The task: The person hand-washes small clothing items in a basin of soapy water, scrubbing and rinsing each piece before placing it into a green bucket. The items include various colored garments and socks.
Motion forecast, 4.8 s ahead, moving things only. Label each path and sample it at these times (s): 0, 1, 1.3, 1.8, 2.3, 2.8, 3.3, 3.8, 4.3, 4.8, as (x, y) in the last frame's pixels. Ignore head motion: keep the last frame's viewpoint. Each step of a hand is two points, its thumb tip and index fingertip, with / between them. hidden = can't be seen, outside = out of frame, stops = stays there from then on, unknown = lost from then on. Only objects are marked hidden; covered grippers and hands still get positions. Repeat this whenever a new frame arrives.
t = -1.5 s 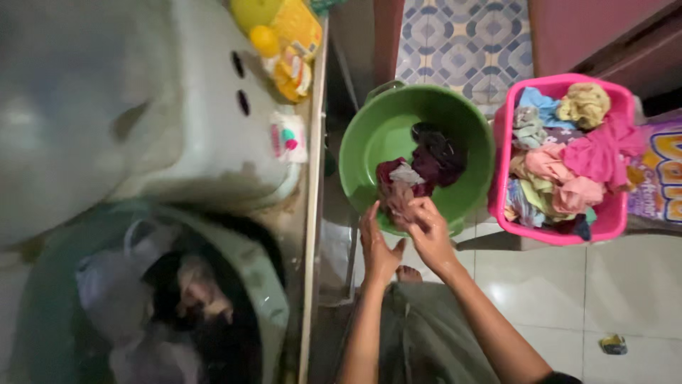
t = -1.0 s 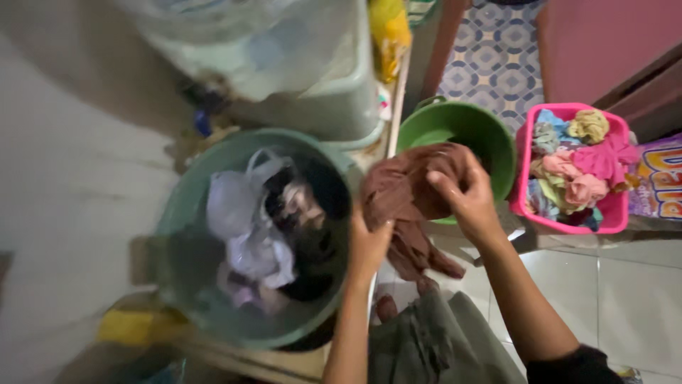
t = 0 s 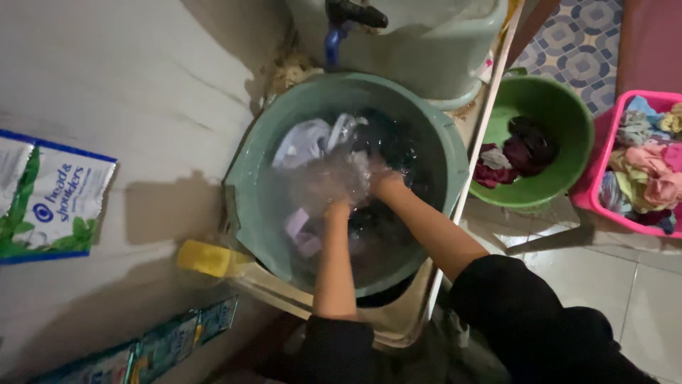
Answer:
brown garment: (357, 183) (355, 188) (364, 189) (358, 159) (355, 162) (359, 188) (377, 174) (347, 188) (351, 180) (349, 172)
left hand: (351, 193)/(342, 166) (306, 204)/(305, 180) (351, 199)/(347, 178) (284, 176)/(279, 167) (315, 156)/(303, 129) (346, 207)/(344, 190) (351, 183)/(394, 194) (347, 155)/(364, 163) (333, 160)/(354, 151) (344, 162)/(344, 160)
right hand: (358, 187)/(355, 163) (390, 142)/(386, 123) (382, 182)/(377, 170) (409, 120)/(390, 118) (360, 108)/(354, 98) (379, 198)/(369, 187) (371, 133)/(370, 139) (358, 163)/(363, 163) (342, 208)/(345, 193) (368, 180)/(364, 157)

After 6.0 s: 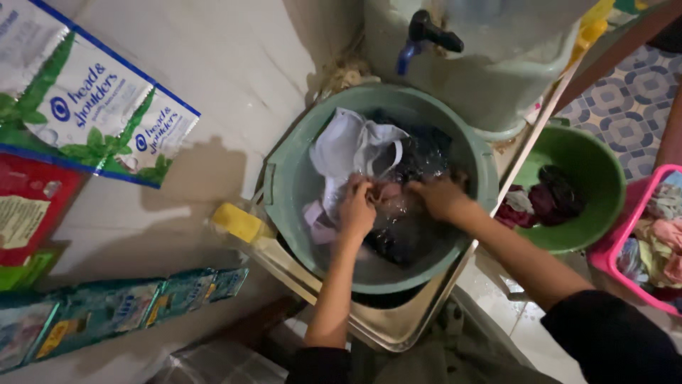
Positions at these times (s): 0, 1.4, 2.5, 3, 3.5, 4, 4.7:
brown garment: (388, 196) (412, 185) (408, 135) (605, 199) (668, 262) (649, 259) (649, 259)
dark green-black garment: (426, 151) (426, 151) (426, 151) (426, 151) (426, 151) (426, 151) (413, 159)
left hand: (370, 200)/(371, 187) (384, 168)/(404, 164) (418, 156)/(405, 145) (595, 224)/(587, 173) (633, 280)/(632, 249) (565, 190)/(566, 182) (386, 212)/(369, 182)
right hand: (425, 207)/(414, 190) (436, 183)/(421, 167) (418, 127)/(407, 114) (612, 204)/(633, 185) (654, 265)/outside (573, 217)/(580, 198) (422, 170)/(428, 137)

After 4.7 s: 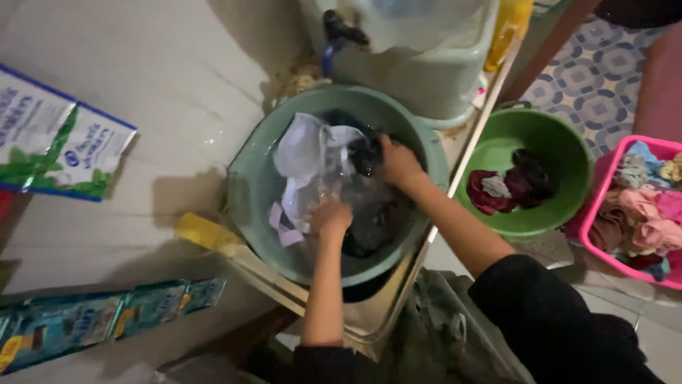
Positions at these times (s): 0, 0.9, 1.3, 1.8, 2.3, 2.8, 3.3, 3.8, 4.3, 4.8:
dark green-black garment: (368, 157) (344, 158) (369, 202) (350, 203) (370, 150) (367, 194) (352, 142) (371, 187) (377, 158) (355, 163)
left hand: (351, 211)/(332, 183) (350, 164)/(332, 139) (348, 232)/(350, 223) (346, 214)/(332, 193) (302, 182)/(295, 173) (356, 203)/(351, 185) (363, 171)/(343, 137) (355, 181)/(368, 191) (356, 162)/(375, 153) (392, 181)/(380, 171)
right hand: (379, 167)/(382, 134) (358, 152)/(357, 130) (393, 234)/(389, 221) (373, 198)/(373, 184) (412, 95)/(394, 72) (388, 198)/(378, 176) (370, 150)/(359, 121) (391, 189)/(378, 174) (380, 133)/(377, 114) (342, 143)/(354, 148)

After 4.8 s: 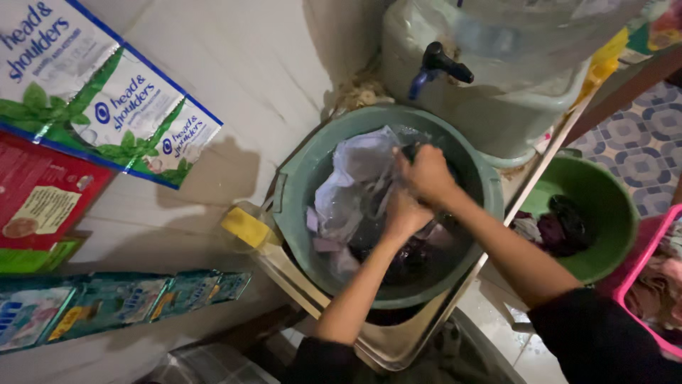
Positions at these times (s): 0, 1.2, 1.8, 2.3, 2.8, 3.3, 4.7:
dark green-black garment: (410, 176) (404, 156) (610, 207) outside (676, 290) (673, 303) (673, 303)
black garment: (400, 256) (400, 256) (400, 256) (400, 256) (400, 256) (400, 256) (420, 179)
left hand: (439, 200)/(427, 187) (414, 178)/(403, 170) (578, 229)/(588, 193) (655, 292)/(665, 275) (595, 274)/(595, 260) (534, 195)/(536, 179) (380, 195)/(375, 179)
right hand: (396, 153)/(406, 160) (400, 139)/(405, 141) (588, 216)/(595, 199) outside (623, 290)/(638, 275) (551, 215)/(557, 187) (449, 156)/(447, 132)

